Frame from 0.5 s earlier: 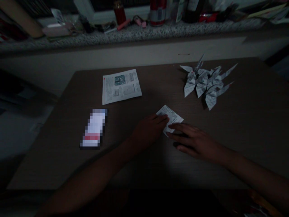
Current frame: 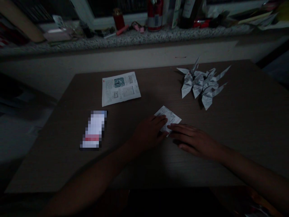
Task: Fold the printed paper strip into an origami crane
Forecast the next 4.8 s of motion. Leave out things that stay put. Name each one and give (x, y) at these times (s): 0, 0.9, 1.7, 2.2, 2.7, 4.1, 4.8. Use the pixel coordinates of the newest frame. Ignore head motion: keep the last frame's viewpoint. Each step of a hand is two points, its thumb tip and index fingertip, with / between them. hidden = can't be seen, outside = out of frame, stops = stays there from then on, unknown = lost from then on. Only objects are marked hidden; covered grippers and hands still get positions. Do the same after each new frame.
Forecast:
folded printed paper square: (167, 120) (163, 116) (164, 116) (163, 116) (163, 116) (162, 118) (161, 120)
left hand: (167, 133)/(168, 120) (168, 128)/(166, 117) (168, 128)/(166, 116) (168, 128)/(166, 117) (168, 129)/(166, 116) (152, 122)/(156, 118) (158, 117)/(155, 116)
right hand: (179, 146)/(169, 138) (169, 120)/(170, 122) (170, 105)/(170, 107) (168, 114)/(166, 111) (169, 122)/(166, 110) (169, 124)/(163, 116) (167, 127)/(161, 120)

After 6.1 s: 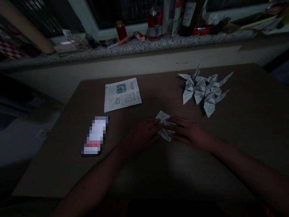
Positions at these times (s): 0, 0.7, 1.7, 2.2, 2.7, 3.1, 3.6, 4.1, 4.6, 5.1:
left hand: (160, 136)/(164, 126) (163, 140)/(167, 126) (163, 141)/(166, 126) (163, 141)/(166, 126) (164, 141)/(166, 124) (164, 140)/(166, 124) (164, 140)/(166, 124) (164, 141)/(166, 124) (161, 139)/(163, 124) (159, 137)/(162, 126)
right hand: (173, 136)/(164, 128) (172, 132)/(163, 123) (170, 131)/(164, 121) (170, 131)/(164, 122) (170, 128)/(162, 119) stops

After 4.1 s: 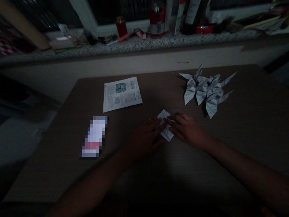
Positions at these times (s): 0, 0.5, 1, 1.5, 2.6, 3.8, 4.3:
left hand: (165, 142)/(167, 125) (162, 141)/(164, 125) (160, 138)/(163, 127) (161, 147)/(168, 132) (162, 155)/(171, 143) (163, 152)/(170, 137) (159, 145)/(167, 135)
right hand: (170, 130)/(162, 119) (170, 129)/(163, 120) (170, 129)/(163, 121) (170, 128)/(164, 121) (168, 125)/(164, 122) (170, 132)/(163, 121) (168, 137)/(163, 121)

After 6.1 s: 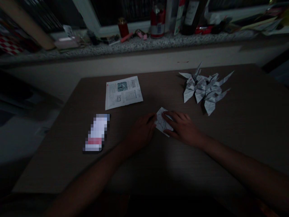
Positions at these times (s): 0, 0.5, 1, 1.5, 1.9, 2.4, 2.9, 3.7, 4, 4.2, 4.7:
folded printed paper square: (164, 121) (164, 121) (164, 121) (164, 121) (161, 121) (159, 122) (162, 128) stops
left hand: (155, 125)/(158, 117) (160, 136)/(165, 127) (160, 141)/(167, 130) (160, 139)/(167, 130) (158, 138)/(161, 130) (158, 137)/(160, 124) (162, 146)/(164, 129) stops
right hand: (165, 130)/(162, 116) (165, 130)/(161, 115) (165, 131)/(162, 114) (167, 130)/(163, 113) (171, 126)/(164, 119) (170, 131)/(163, 123) (170, 130)/(162, 121) stops

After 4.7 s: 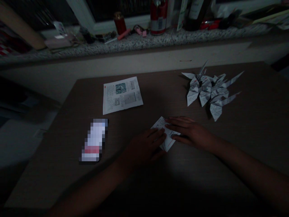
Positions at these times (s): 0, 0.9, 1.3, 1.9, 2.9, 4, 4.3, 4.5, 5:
folded printed paper square: (165, 133) (165, 134) (165, 133) (165, 133) (164, 132) (161, 132) (162, 127) (165, 124) (164, 126)
left hand: (165, 153)/(167, 137) (158, 142)/(167, 135) (158, 143)/(166, 135) (158, 143)/(167, 134) (162, 146)/(165, 135) (163, 149)/(164, 135) (157, 138)/(161, 133) (153, 131)/(155, 129) (151, 127)/(152, 125)
right hand: (173, 136)/(164, 127) (175, 145)/(166, 131) (176, 152)/(166, 138) (178, 158)/(166, 146) (181, 147)/(172, 137) (179, 141)/(173, 139) (180, 139)/(178, 135) (181, 131)/(180, 122) (173, 128)/(174, 128)

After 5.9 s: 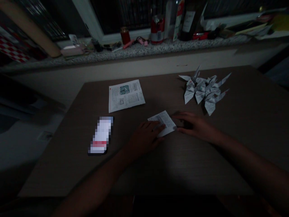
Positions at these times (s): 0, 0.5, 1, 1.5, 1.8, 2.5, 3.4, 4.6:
left hand: (163, 139)/(166, 127) (162, 139)/(165, 129) (166, 143)/(169, 133) (165, 143)/(168, 136) (166, 143)/(170, 133) (167, 147)/(171, 136) (168, 148)/(172, 136) (166, 138)/(168, 129)
right hand: (177, 128)/(171, 117) (179, 128)/(172, 125) (174, 122)/(173, 122) (170, 121)/(171, 122) (170, 121)/(170, 122) (169, 120)/(171, 121) (176, 133)/(167, 127) (175, 133)/(168, 127)

